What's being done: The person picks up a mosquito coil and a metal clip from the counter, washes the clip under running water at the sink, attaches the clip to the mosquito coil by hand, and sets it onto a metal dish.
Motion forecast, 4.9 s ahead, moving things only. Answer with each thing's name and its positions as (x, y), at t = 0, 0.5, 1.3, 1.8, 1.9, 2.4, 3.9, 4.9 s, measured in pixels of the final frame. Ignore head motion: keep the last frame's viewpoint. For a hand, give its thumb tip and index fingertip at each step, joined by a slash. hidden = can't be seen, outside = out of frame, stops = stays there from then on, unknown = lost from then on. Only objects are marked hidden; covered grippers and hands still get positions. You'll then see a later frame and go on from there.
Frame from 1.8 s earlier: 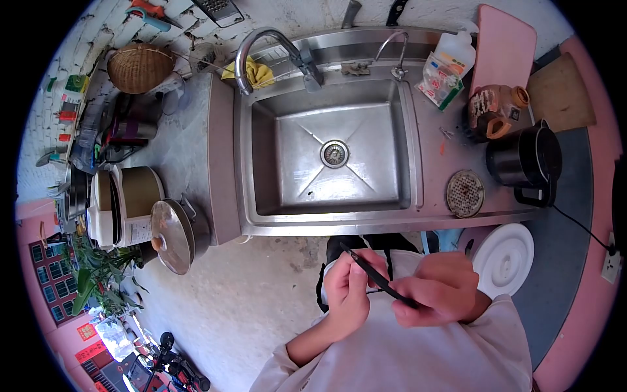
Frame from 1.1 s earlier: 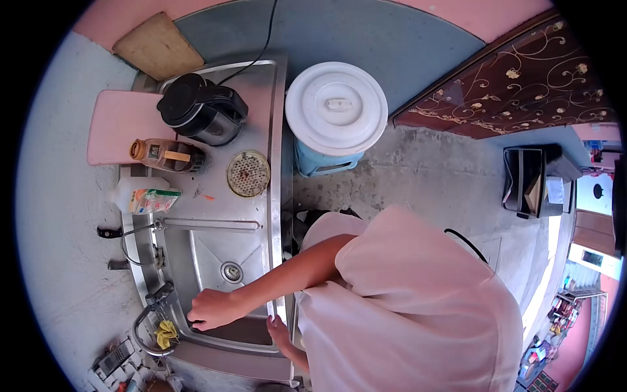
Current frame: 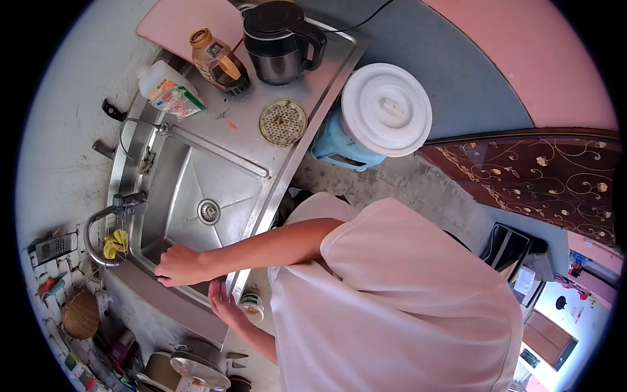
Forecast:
black spiral mosquito coil: hidden hidden (174, 328) (184, 359) (185, 359) (184, 356) (179, 361) (176, 316)
left hand: (211, 292)/(211, 283) (188, 286)/(191, 269) (197, 313)/(192, 311) (206, 332)/(202, 326) (206, 332)/(202, 325) (204, 330)/(199, 322) (205, 337)/(195, 327) (196, 315)/(192, 312)
right hand: (163, 279)/(173, 273) (162, 275)/(171, 269) (180, 325)/(170, 321) (203, 360)/(192, 353) (204, 360)/(194, 354) (209, 355)/(197, 350) (204, 361)/(195, 355) (175, 314)/(177, 310)

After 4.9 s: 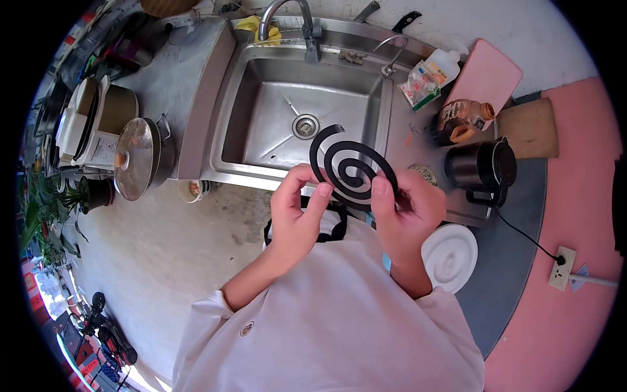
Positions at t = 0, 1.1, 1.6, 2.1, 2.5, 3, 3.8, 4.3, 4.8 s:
black spiral mosquito coil: (353, 171) (359, 155) (426, 188) (424, 187) (427, 187) (431, 187) (432, 186) (429, 186) (430, 141)
left hand: (327, 184)/(326, 178) (337, 166)/(337, 171) (308, 194)/(306, 192) (304, 194)/(302, 192) (295, 196)/(295, 195) (258, 202)/(258, 199) (246, 211)/(246, 204) (250, 208)/(251, 202) (393, 154)/(391, 148)
right hand: (371, 176)/(379, 180) (382, 158)/(379, 158) (435, 193)/(430, 195) (433, 191)/(429, 193) (434, 195)/(433, 198) (411, 194)/(414, 194) (421, 188)/(433, 189) (414, 190)/(436, 192) (405, 156)/(447, 144)

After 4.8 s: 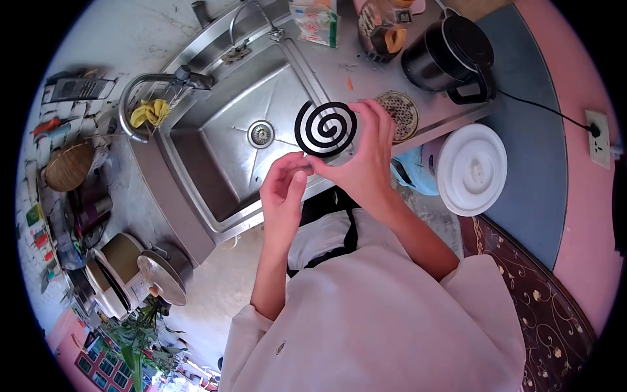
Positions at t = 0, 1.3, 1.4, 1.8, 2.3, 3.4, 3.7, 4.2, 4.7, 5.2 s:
black spiral mosquito coil: (326, 128) (161, 328) (164, 338) (172, 343) (181, 368) (189, 374) (192, 375) (191, 376) (195, 377) (211, 380)
left hand: (301, 172)/(300, 158) (181, 311)/(177, 303) (176, 317)/(175, 306) (181, 327)/(183, 318) (185, 354)/(188, 344) (191, 357)/(191, 350) (194, 358)/(194, 351) (193, 359)/(192, 352) (198, 361)/(196, 355) unknown
right hand: (321, 154)/(356, 105) (185, 315)/(146, 329) (185, 334)/(149, 343) (199, 353)/(184, 365) (194, 381)/(204, 391) (203, 389)/outside (206, 391)/outside outside outside outside

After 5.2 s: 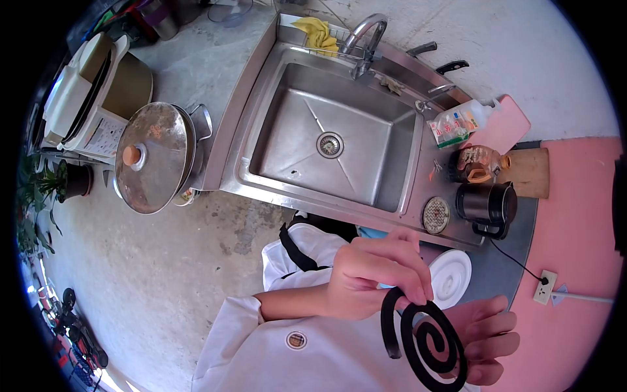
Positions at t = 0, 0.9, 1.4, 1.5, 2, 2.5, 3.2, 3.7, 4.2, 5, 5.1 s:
black spiral mosquito coil: (429, 343) (468, 282) (438, 299) (433, 302) (407, 313) (434, 366) (453, 299) (437, 250) (326, 183) (357, 190) (361, 189)
small metal clip: (437, 167) (437, 167) (437, 167) (437, 167) (437, 167) (437, 167) (437, 167) (437, 167) (437, 167) (450, 156) (450, 153)
right hand: (462, 369)/(460, 372) (447, 298)/(469, 302) (432, 298)/(456, 292) (436, 295)/(459, 292) (432, 343)/(454, 358) (447, 384)/(471, 387) (473, 327)/(500, 318) (470, 270)/(484, 252) (466, 208)/(467, 207) (449, 161)/(453, 163) (450, 161)/(453, 161)

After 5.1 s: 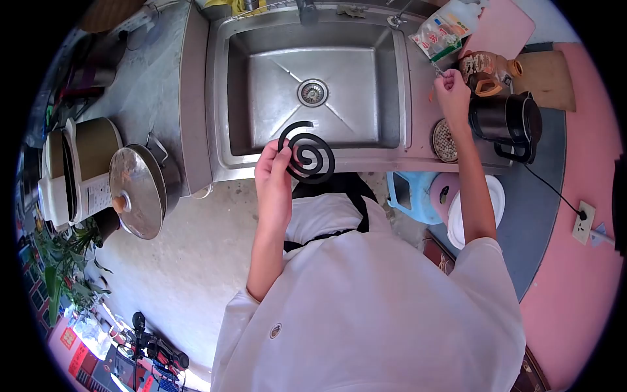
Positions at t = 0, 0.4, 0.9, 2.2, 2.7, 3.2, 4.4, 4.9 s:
black spiral mosquito coil: (308, 156) (317, 156) (312, 173) (307, 177) (303, 178) (298, 178) (301, 189) (302, 189)
small metal clip: (438, 69) (368, 106) (352, 140) (341, 144) (336, 146) (332, 143) (333, 156) (333, 150)
left hand: (284, 147)/(291, 143) (290, 146)/(299, 144) (288, 160)/(295, 159) (283, 165)/(291, 162) (279, 165)/(287, 163) (274, 165)/(282, 163) (278, 178)/(285, 175) (279, 177)/(287, 175)
right hand: (439, 78)/(444, 78) (387, 112)/(383, 116) (371, 148)/(377, 150) (361, 152)/(367, 154) (353, 154)/(360, 156) (349, 151)/(356, 153) (349, 167)/(353, 164) (353, 160)/(353, 160)

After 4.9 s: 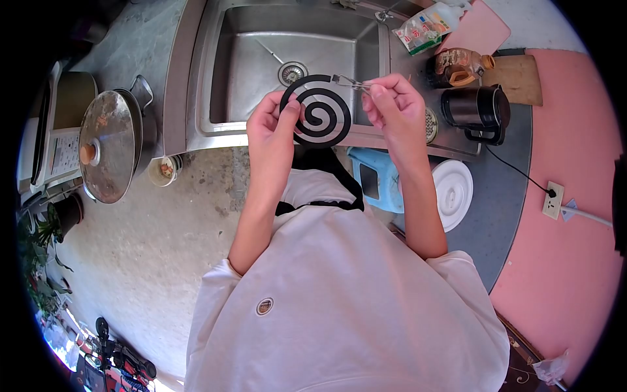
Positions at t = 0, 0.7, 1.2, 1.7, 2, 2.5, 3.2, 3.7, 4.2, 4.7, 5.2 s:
black spiral mosquito coil: (317, 114) (316, 111) (298, 110) (278, 111) (282, 109) (299, 110) (301, 114) (300, 114) (299, 114) (296, 112) (299, 104)
small metal clip: (350, 82) (361, 74) (353, 104) (357, 122) (355, 116) (326, 83) (323, 87) (322, 89) (322, 89) (322, 88) (363, 95)
left hand: (296, 99)/(303, 99) (295, 95)/(302, 97) (278, 98)/(286, 102) (259, 103)/(266, 105) (261, 101)/(269, 104) (281, 98)/(285, 102) (284, 102)/(288, 106) (283, 103)/(288, 106) (283, 102)/(288, 105) (281, 99)/(286, 102) (285, 91)/(289, 97)
right hand: (374, 86)/(370, 89) (378, 80)/(381, 82) (359, 107)/(364, 107) (362, 121)/(366, 120) (363, 114)/(366, 113) (341, 85)/(342, 89) (336, 90)/(335, 93) (335, 91)/(333, 95) (336, 89)/(332, 94) (335, 89)/(333, 93) (375, 98)/(373, 104)

